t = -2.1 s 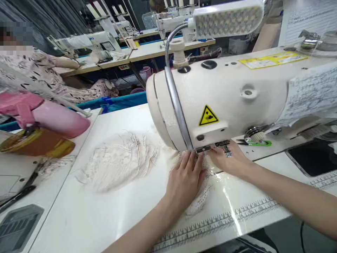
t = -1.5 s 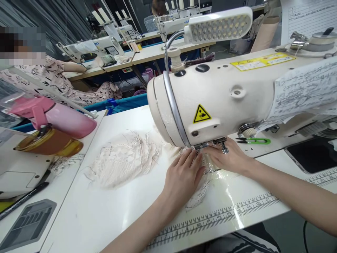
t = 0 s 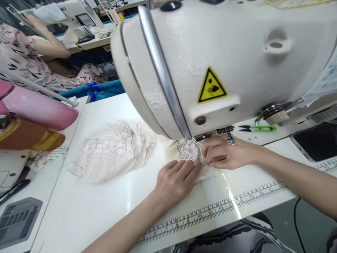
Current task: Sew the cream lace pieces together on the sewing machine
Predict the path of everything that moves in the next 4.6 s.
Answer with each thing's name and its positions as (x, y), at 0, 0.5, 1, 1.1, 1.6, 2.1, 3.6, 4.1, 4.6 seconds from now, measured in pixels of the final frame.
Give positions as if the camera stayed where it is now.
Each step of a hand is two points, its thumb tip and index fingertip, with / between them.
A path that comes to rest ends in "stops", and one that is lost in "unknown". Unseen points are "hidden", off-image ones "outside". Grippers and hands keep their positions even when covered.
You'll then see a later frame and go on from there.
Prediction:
cream lace piece: (192, 156) (191, 154) (191, 153) (192, 153) (192, 150) (190, 152) (192, 149) stops
left hand: (199, 170)/(201, 166) (196, 168)/(202, 166) (198, 169)/(203, 161) (199, 169)/(204, 160) (199, 166)/(207, 155) (194, 165)/(196, 160) (193, 161)/(200, 147) (193, 159)/(200, 145) (191, 160)/(196, 151)
right hand: (210, 161)/(209, 165) (208, 163)/(204, 165) (207, 161)/(203, 162) (206, 160)/(204, 162) (208, 152)/(206, 154) (204, 159)/(198, 162) (210, 145)/(203, 149) unknown

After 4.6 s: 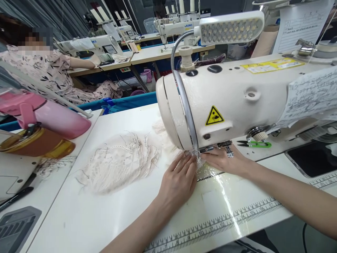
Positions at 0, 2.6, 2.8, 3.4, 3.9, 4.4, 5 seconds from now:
cream lace piece: (194, 159) (190, 157) (190, 156) (187, 154) stops
left hand: (194, 171)/(199, 163) (197, 171)/(204, 159) (196, 172)/(203, 161) (192, 169)/(197, 158) (193, 169)/(198, 158) stops

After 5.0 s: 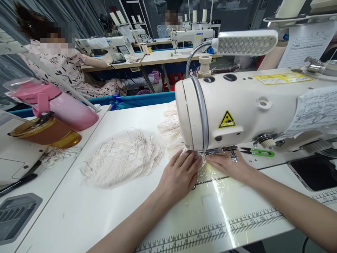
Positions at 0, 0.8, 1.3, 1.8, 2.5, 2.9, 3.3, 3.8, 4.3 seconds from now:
cream lace piece: (192, 155) (191, 156) (190, 157) (190, 156) (187, 148) (186, 144) (187, 138) (187, 142) (187, 142)
cream lace piece: (121, 160) (121, 160) (121, 160) (121, 160) (121, 160) (121, 160) (121, 160) (124, 159) (150, 164)
left hand: (197, 170)/(203, 159) (198, 173)/(205, 160) (196, 170)/(202, 158) (196, 169)/(201, 157) (197, 175)/(201, 158) (191, 163)/(193, 149) (189, 128)/(185, 123) (148, 150)/(151, 135) (150, 177)/(159, 178)
right hand: (213, 159)/(205, 160) (213, 161)/(205, 162) (207, 167)/(202, 159) (206, 167)/(202, 159) (211, 167)/(207, 165) (222, 160)/(210, 160) (212, 159)/(209, 155) (212, 162)/(208, 156) (211, 158)/(209, 159)

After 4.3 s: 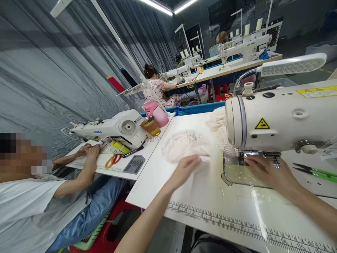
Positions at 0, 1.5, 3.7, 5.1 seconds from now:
cream lace piece: (197, 153) (232, 181) (233, 169) (233, 169)
left hand: (201, 156)/(204, 161) (243, 174)/(244, 158) (229, 161)/(234, 165) (235, 170)/(243, 160)

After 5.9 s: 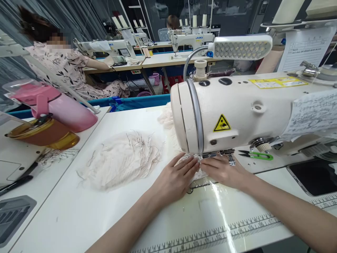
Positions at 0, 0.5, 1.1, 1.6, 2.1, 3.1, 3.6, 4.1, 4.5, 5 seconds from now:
left hand: (192, 176)/(202, 165) (192, 175)/(199, 163) (195, 176)/(198, 161) (196, 175)/(199, 162) (195, 173)/(199, 159) (185, 172)/(195, 169) (195, 183)/(190, 187) (194, 184)/(191, 190) (190, 181)/(200, 161) (191, 182)/(202, 164)
right hand: (209, 166)/(202, 166) (205, 170)/(199, 170) (209, 168)/(201, 167) (210, 163)/(203, 162) (215, 160)/(204, 160) (209, 167)/(201, 166) (202, 181)/(201, 181) (202, 184)/(201, 187) (204, 181)/(200, 185) (203, 181)/(201, 184)

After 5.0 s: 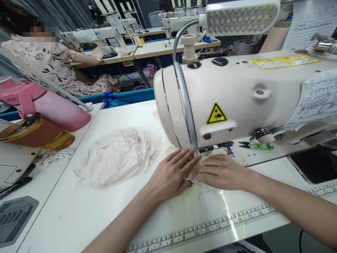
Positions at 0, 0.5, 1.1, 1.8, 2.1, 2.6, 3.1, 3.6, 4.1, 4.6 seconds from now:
cream lace piece: (191, 162) (191, 162) (193, 161) (188, 156) (188, 155) (189, 154) (188, 152) (184, 151) stops
left hand: (189, 176)/(201, 158) (191, 173)/(201, 157) (192, 173)/(200, 155) (193, 174)/(201, 163) (192, 170)/(196, 165) (190, 167)/(195, 161) (193, 169)/(200, 157) (194, 168)/(200, 156) (193, 166)/(200, 157) (195, 165)/(199, 155)
right hand: (202, 175)/(200, 178) (203, 173)/(200, 176) (211, 161)/(206, 168) (209, 159)/(206, 162) (206, 166)/(198, 168) (207, 159)/(202, 165) (209, 156)/(200, 159) (211, 153)/(198, 156) (210, 156)/(200, 153) (206, 160)/(201, 154)

